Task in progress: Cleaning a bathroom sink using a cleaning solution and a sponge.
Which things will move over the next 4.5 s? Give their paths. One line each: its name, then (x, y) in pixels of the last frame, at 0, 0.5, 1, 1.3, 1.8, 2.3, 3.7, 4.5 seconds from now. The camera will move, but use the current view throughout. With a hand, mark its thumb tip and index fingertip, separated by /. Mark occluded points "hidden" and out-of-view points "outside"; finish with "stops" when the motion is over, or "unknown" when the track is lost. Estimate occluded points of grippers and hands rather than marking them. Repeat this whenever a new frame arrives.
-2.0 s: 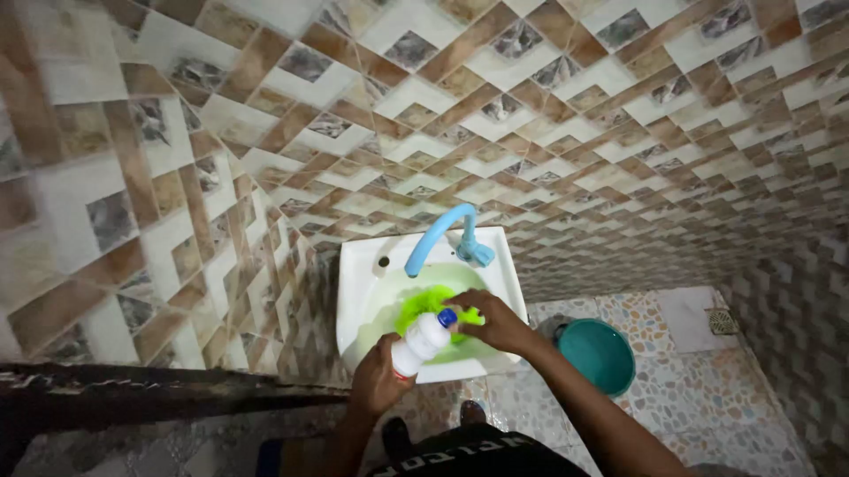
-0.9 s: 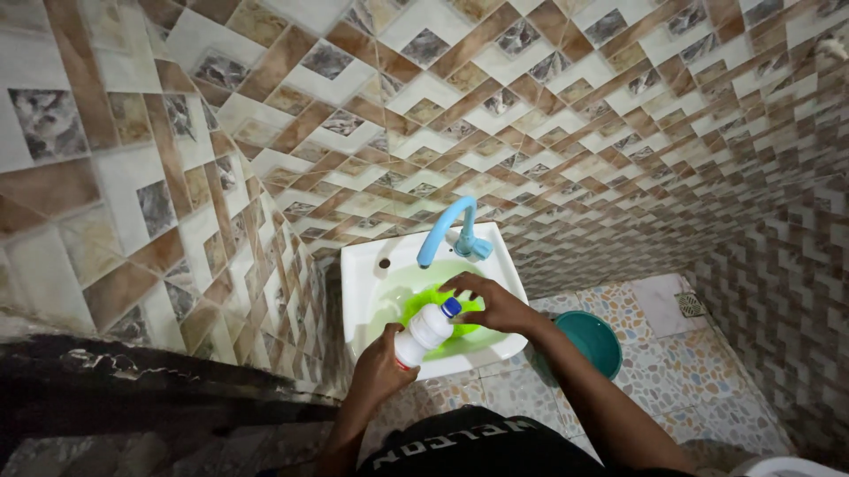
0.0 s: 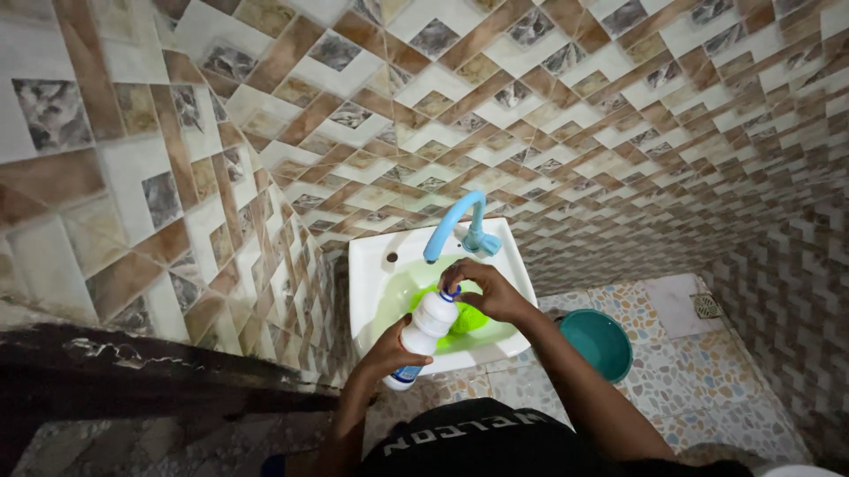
blue bottle cap: (450, 290) (459, 293) (478, 277) (464, 299) (453, 309) (455, 313) (455, 320) (456, 322)
left hand: (430, 362)/(428, 318) (434, 363)/(424, 321) (431, 365)/(418, 322) (417, 361)/(399, 316) (404, 356)/(396, 318) (396, 347)/(395, 320) (394, 359)/(399, 323) (400, 361)/(401, 324)
right hand: (455, 302)/(454, 293) (455, 309)/(453, 290) (478, 290)/(474, 275) (472, 303)/(469, 292) (461, 315)/(459, 304) (463, 318)/(460, 309) (463, 322)/(459, 314) (464, 324)/(461, 316)

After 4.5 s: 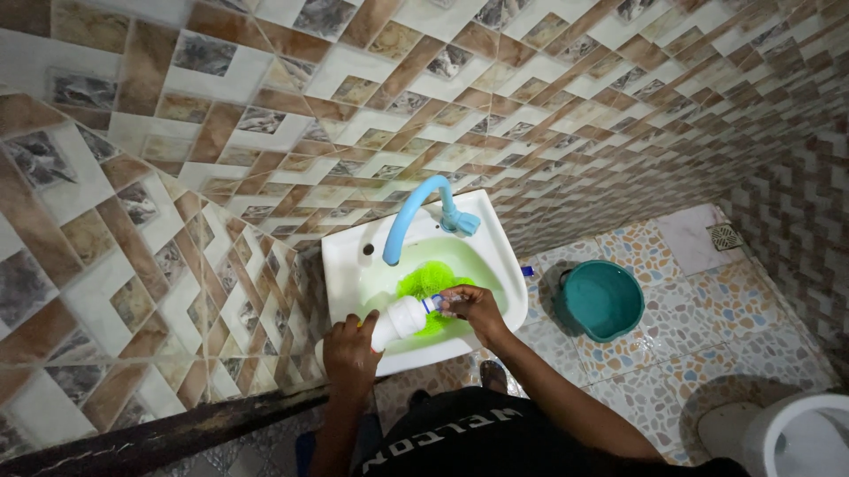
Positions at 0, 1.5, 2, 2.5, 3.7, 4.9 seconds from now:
white plastic bottle: (385, 327) (365, 327) (362, 298) (370, 296) (379, 315) (377, 319)
blue bottle cap: (438, 301) (486, 193) (488, 240) (485, 288) (424, 288) (427, 291)
left hand: (377, 347)/(374, 311) (380, 354)/(352, 321) (373, 326)/(348, 291) (378, 326)/(357, 289) (369, 336)/(364, 301) (376, 345)/(366, 304)
right hand: (446, 303)/(442, 295) (491, 194)/(493, 183) (492, 242)/(491, 233) (490, 290)/(485, 284) (430, 291)/(430, 284) (432, 293)/(430, 286)

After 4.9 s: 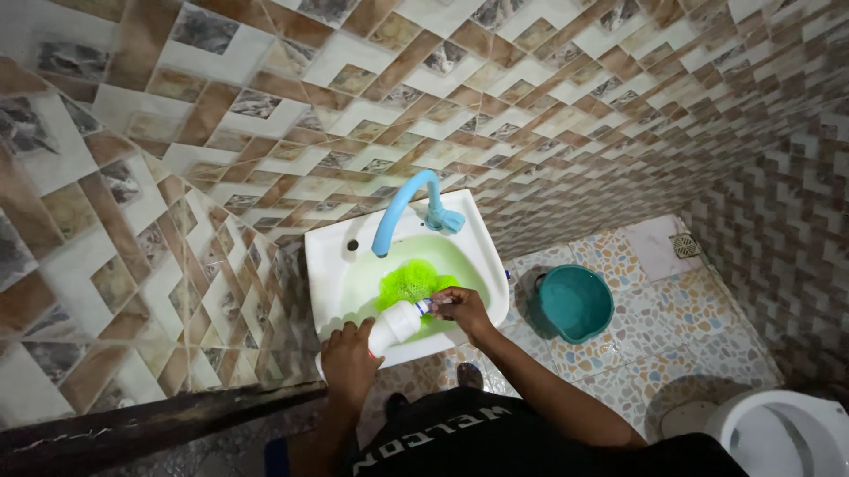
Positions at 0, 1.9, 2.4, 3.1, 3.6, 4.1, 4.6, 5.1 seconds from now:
white plastic bottle: (381, 334) (319, 334) (320, 353) (321, 380) (339, 375) (339, 375) (333, 364) (384, 356)
blue bottle cap: (428, 303) (369, 210) (333, 226) (338, 317) (424, 307) (462, 301) (463, 301) (482, 306)
left hand: (380, 360)/(370, 319) (350, 420)/(318, 386) unknown
right hand: (434, 306)/(432, 299) (380, 200)/(378, 203) (338, 227)/(332, 217) (345, 321)/(333, 313) (426, 314)/(424, 300) (469, 309)/(465, 296) (470, 304)/(466, 294) (484, 309)/(485, 299)

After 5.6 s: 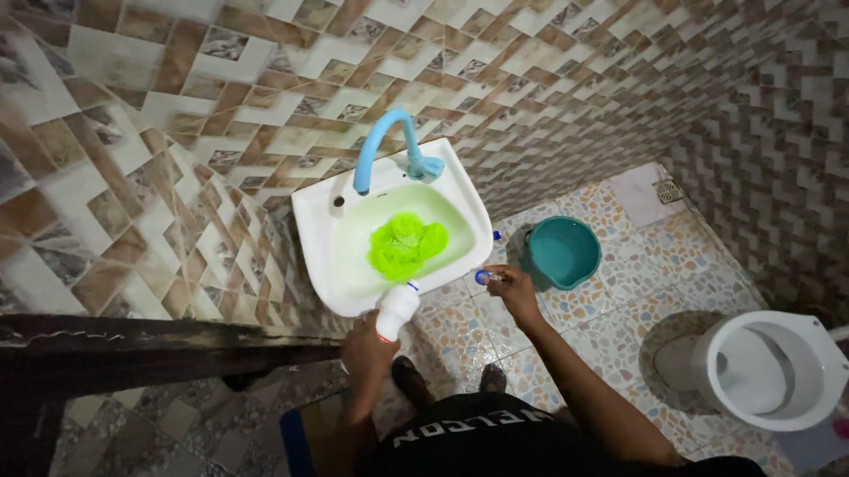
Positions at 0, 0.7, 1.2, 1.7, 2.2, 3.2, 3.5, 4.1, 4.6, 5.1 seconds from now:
white plastic bottle: (393, 315) (427, 297) (413, 297) (438, 281) (431, 249) (385, 235) (397, 233) (422, 270) (353, 335) (322, 288)
blue bottle cap: (482, 277) (491, 274) (466, 255) (482, 229) (492, 239) (507, 258) (508, 263) (510, 267) (483, 284) (486, 293)
left hand: (397, 339)/(379, 315) (428, 324)/(412, 287) (414, 324)/(398, 291) (430, 304)/(422, 270) (428, 275)/(416, 244) (391, 257)/(374, 232) (399, 254)/(385, 231) (413, 293)/(408, 261) (356, 367)/(337, 334) (339, 317)/(306, 297)
right hand: (486, 281)/(484, 270) (497, 279)/(494, 268) (471, 256)/(468, 242) (485, 234)/(482, 221) (499, 243)/(501, 228) (508, 261)/(512, 249) (511, 267)/(514, 254) (512, 271)/(515, 258) (488, 287)/(489, 274) (490, 296)/(490, 282)

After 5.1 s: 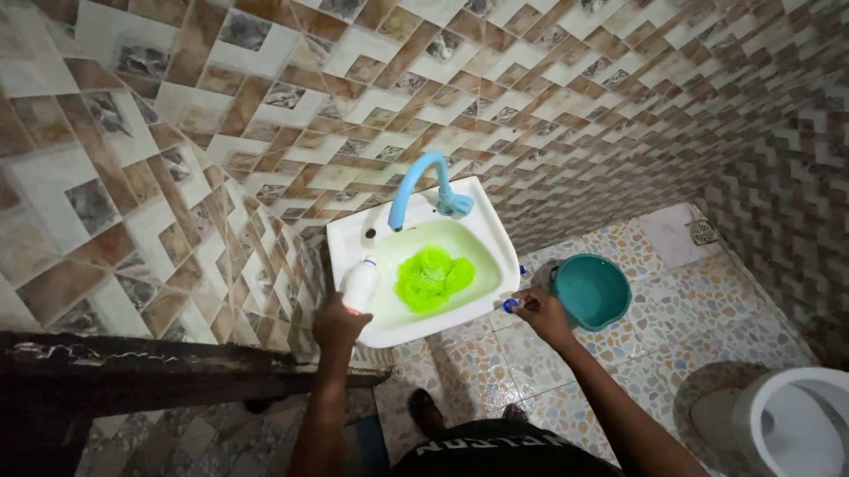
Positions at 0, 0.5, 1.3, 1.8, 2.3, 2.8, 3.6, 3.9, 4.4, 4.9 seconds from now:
white plastic bottle: (358, 289) (370, 264) (376, 306) (404, 320) (403, 322) (418, 308) (428, 313) (430, 308) (420, 316) (426, 321)
blue bottle cap: (511, 305) (524, 311) (505, 305) (434, 282) (433, 290) (444, 275) (458, 283) (459, 275) (452, 281) (449, 278)
left hand: (371, 317)/(342, 296) (382, 288)/(357, 269) (385, 332)/(359, 305) (405, 346)/(384, 312) (404, 351)/(386, 313) (420, 332)/(402, 299) (430, 334)/(412, 300) (429, 335)/(411, 299) (424, 339)/(403, 303) (436, 349)/(408, 316)
right hand: (514, 308)/(515, 295) (528, 315)/(531, 302) (514, 311)/(511, 299) (438, 286)/(439, 280) (437, 295)/(436, 284) (449, 274)/(448, 273) (588, 232)/(554, 244) (468, 263)/(460, 264) (460, 287)/(445, 280) (458, 286)/(446, 274)

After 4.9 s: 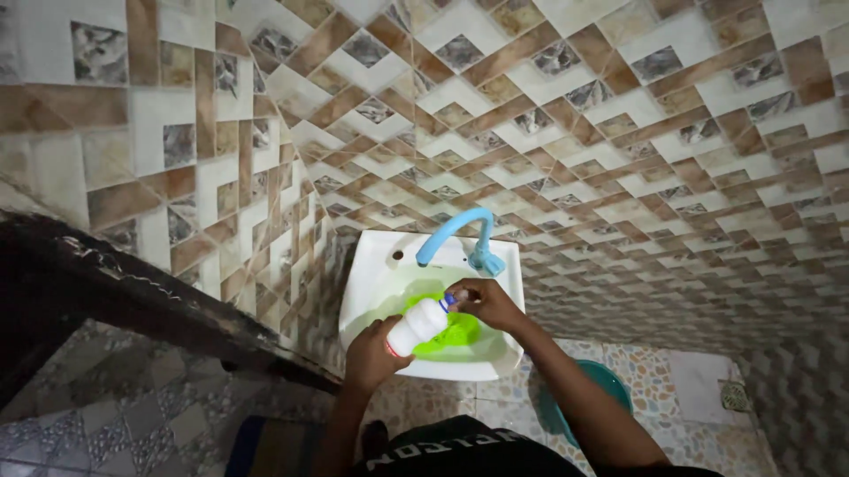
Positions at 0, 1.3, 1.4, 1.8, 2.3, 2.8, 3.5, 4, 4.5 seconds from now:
left hand: (411, 359)/(399, 319) (410, 362)/(400, 319) (412, 362)/(401, 320) (410, 363)/(399, 322) (410, 364)/(399, 324) (406, 363)/(395, 325) (399, 354)/(393, 321) stops
right hand: (454, 311)/(448, 296) (455, 315)/(448, 305) (453, 310)/(451, 305) (453, 307)/(451, 306) (448, 300)/(449, 308) (446, 307)/(444, 302) (442, 303)/(444, 306) (518, 283)/(508, 297) (513, 293)/(511, 295)

